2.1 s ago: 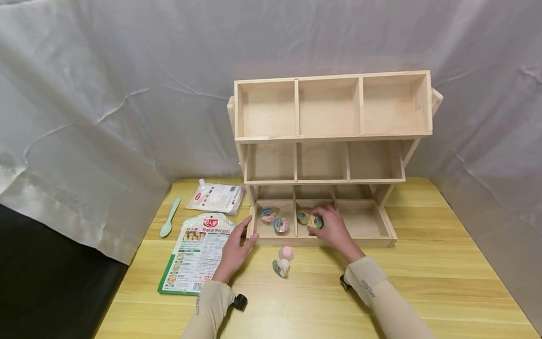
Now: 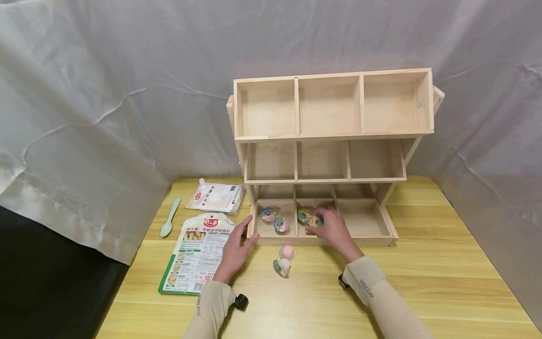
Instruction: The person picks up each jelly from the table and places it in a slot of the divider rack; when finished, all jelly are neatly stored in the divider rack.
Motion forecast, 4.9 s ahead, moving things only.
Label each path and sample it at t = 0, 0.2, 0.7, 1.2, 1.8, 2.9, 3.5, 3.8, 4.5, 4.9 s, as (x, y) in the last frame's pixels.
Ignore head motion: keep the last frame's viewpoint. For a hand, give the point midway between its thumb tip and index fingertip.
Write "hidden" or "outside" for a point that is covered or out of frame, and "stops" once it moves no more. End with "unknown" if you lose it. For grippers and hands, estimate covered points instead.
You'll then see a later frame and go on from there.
right hand: (311, 222) (311, 222) (314, 221) (314, 220) (315, 221) (287, 246) (277, 268) stops

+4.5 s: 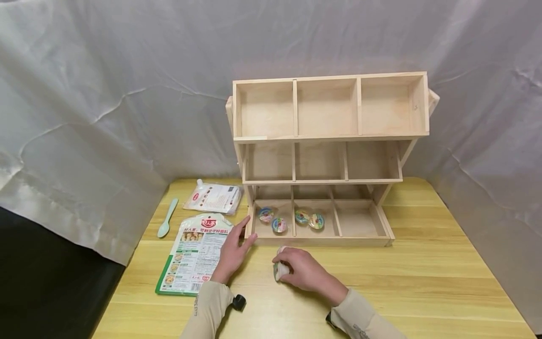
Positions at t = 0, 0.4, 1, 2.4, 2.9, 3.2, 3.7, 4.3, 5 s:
white jelly cup: (280, 270) (281, 268) (285, 258) (346, 210) stops
right hand: (278, 270) (278, 267) (283, 256) (344, 209) (345, 210) stops

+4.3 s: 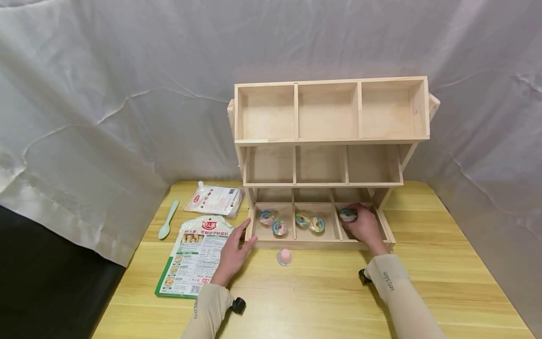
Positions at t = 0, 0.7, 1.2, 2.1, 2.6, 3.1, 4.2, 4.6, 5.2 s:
pink jelly cup: (285, 257) (285, 257) (285, 257) (285, 257) (285, 257) (283, 257) (283, 263) (285, 253) (290, 243)
right hand: (347, 216) (348, 215) (343, 212) (296, 237) (289, 246) (284, 254) (282, 264) (284, 252) (288, 245)

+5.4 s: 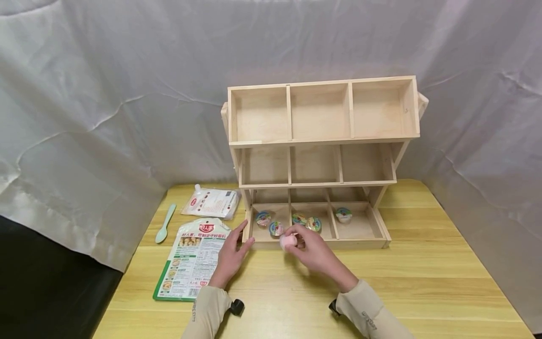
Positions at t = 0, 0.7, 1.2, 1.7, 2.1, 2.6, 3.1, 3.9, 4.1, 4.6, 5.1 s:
pink jelly cup: (288, 242) (291, 238) (297, 234) (315, 228) (330, 225) (337, 224) (338, 223) (341, 223) (343, 221) (346, 220) (356, 220)
right hand: (287, 242) (286, 236) (294, 233) (313, 225) (329, 222) (334, 222) (336, 224) (338, 221) (338, 220) (342, 219) (351, 219)

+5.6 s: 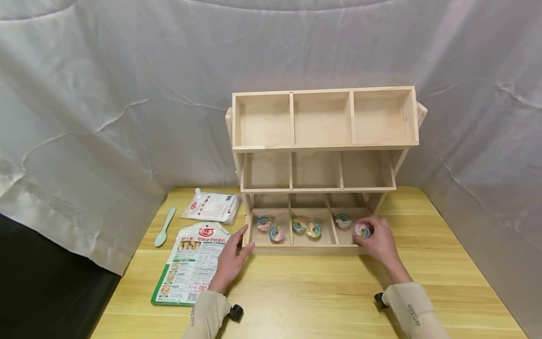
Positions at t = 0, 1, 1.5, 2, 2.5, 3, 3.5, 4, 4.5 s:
right hand: (358, 230) (356, 235) (354, 237) (353, 234) (350, 227) (332, 234) (331, 235) (331, 235) (335, 226)

